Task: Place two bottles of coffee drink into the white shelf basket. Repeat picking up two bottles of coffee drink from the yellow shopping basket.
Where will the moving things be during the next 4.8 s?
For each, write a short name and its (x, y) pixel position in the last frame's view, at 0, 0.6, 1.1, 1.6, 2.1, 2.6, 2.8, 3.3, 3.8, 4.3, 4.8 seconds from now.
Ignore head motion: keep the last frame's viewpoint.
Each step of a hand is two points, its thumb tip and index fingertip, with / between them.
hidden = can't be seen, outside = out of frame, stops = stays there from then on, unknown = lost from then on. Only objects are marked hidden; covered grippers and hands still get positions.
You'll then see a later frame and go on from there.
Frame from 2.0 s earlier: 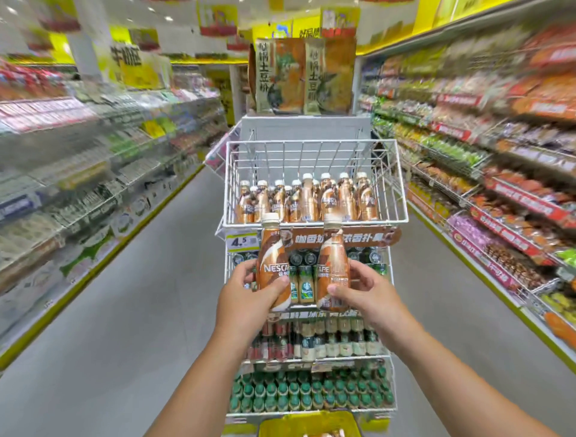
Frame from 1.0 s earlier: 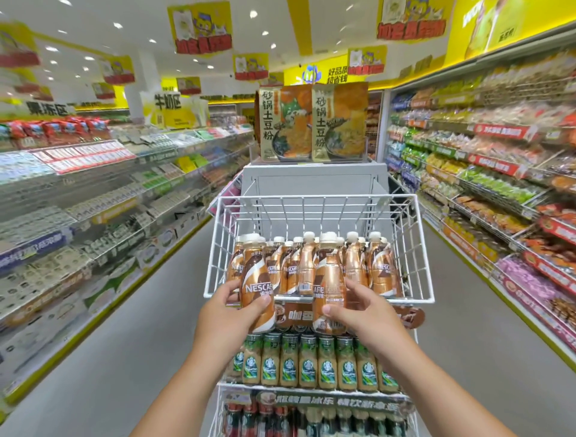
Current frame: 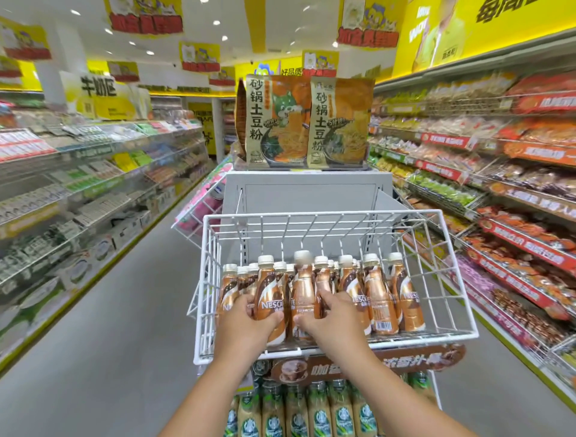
left hand: (283, 310)/(257, 295) (279, 316)/(262, 304) (286, 315)/(257, 287) (326, 378)/(292, 329) outside/(289, 391) outside outside outside outside outside outside
right hand: (298, 312)/(323, 283) (287, 316)/(314, 290) (317, 320)/(328, 298) (363, 388)/(360, 332) outside/(372, 385) outside outside outside outside outside outside

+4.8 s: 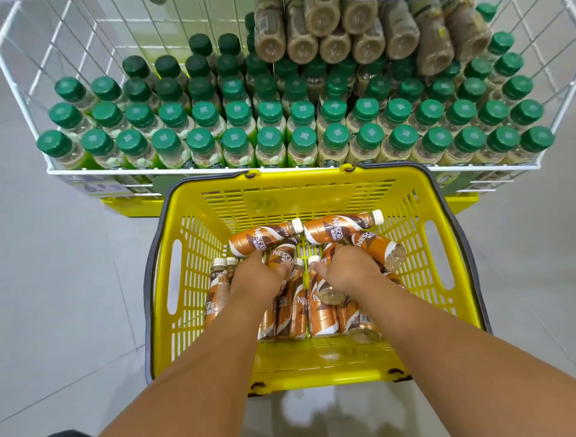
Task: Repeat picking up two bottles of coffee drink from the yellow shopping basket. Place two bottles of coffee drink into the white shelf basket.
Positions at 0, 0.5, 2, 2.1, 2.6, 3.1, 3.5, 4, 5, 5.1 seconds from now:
brown Nescafe coffee bottle: (280, 262) (286, 279) hidden hidden hidden hidden hidden hidden hidden hidden
left hand: (288, 259)/(264, 250) (300, 269)/(283, 279) unknown

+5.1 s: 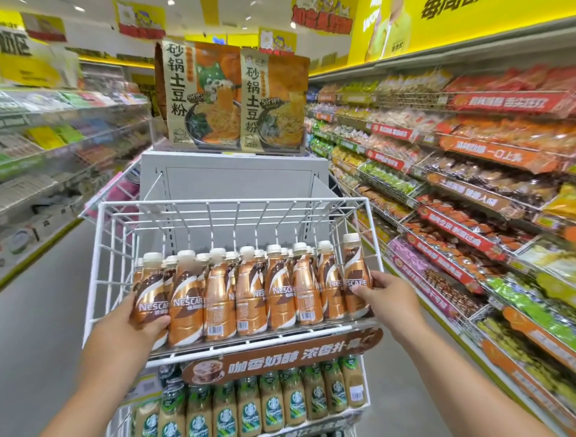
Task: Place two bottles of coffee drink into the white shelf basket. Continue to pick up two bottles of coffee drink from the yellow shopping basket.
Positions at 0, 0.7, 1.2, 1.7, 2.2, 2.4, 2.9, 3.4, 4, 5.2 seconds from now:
left hand: (170, 313)/(152, 293) (171, 312)/(144, 286) (167, 315)/(152, 293) (175, 336)/(144, 308) (178, 415)/(138, 364) outside/(118, 409) outside outside outside outside
right hand: (354, 284)/(357, 280) (353, 292)/(363, 266) (352, 292)/(366, 266) (338, 305)/(346, 275) (342, 377)/(349, 323) (334, 436)/(345, 365) outside outside outside outside

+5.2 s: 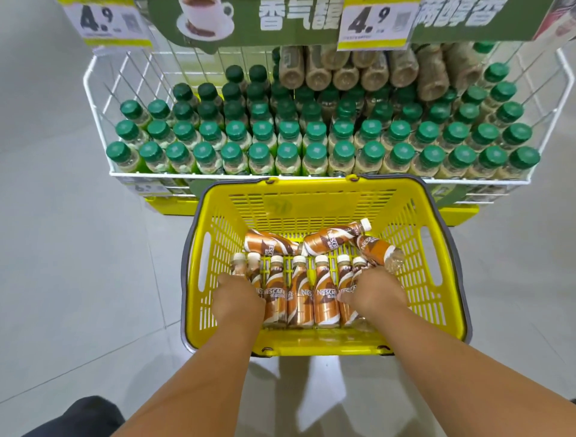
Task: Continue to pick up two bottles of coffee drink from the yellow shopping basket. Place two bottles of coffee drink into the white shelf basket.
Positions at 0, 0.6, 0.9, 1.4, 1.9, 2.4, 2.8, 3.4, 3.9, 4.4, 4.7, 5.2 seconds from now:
brown Nescafe coffee bottle: (254, 284) (258, 289) (268, 268) (276, 94) hidden hidden hidden hidden hidden hidden hidden hidden
brown Nescafe coffee bottle: (347, 288) (339, 288) (338, 260) (447, 116) hidden hidden hidden hidden hidden hidden hidden hidden
left hand: (260, 297)/(236, 286) (273, 295)/(256, 294) (281, 275)/(269, 273) (326, 47)/(280, 49) unknown
right hand: (336, 294)/(362, 289) (330, 295)/(350, 285) (325, 268)/(343, 259) (463, 111)/(503, 57) unknown

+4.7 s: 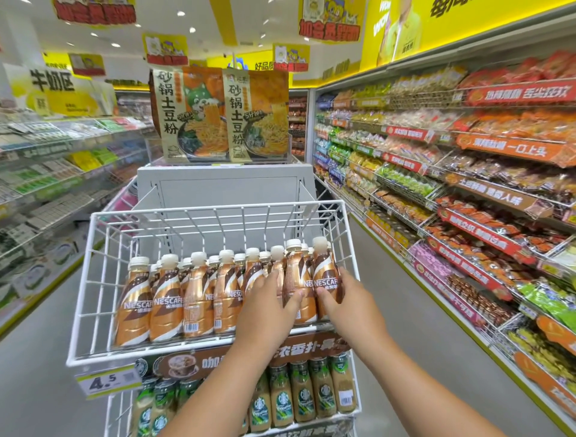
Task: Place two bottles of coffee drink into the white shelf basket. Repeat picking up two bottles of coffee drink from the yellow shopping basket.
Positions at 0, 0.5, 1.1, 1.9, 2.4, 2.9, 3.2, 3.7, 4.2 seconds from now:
left hand: (302, 286)/(276, 264) (259, 341)/(247, 303) (270, 423)/(244, 369) outside outside outside outside outside outside
right hand: (318, 286)/(327, 271) (303, 344)/(322, 305) (319, 422)/(325, 359) outside outside outside outside outside outside

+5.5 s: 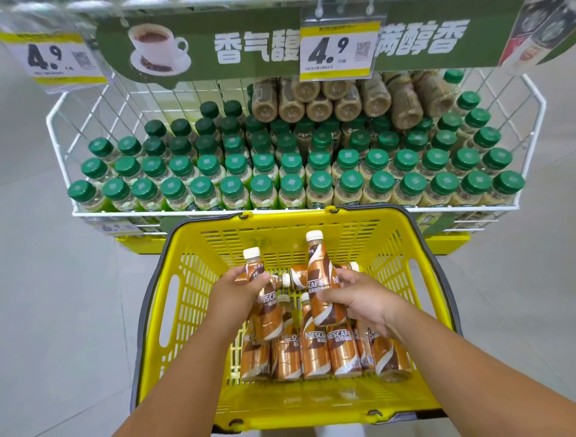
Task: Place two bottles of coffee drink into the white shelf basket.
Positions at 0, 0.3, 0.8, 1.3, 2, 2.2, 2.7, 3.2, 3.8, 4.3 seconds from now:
brown Nescafe coffee bottle: (263, 295) (271, 276) (178, 171) hidden hidden hidden hidden hidden hidden hidden
brown Nescafe coffee bottle: (321, 280) (314, 266) (308, 193) hidden hidden hidden hidden hidden hidden hidden
left hand: (271, 273)/(259, 273) (278, 251)/(269, 253) (212, 147)/(216, 149) unknown
right hand: (311, 298)/(319, 273) (309, 275)/(316, 257) (297, 205)/(303, 171) unknown

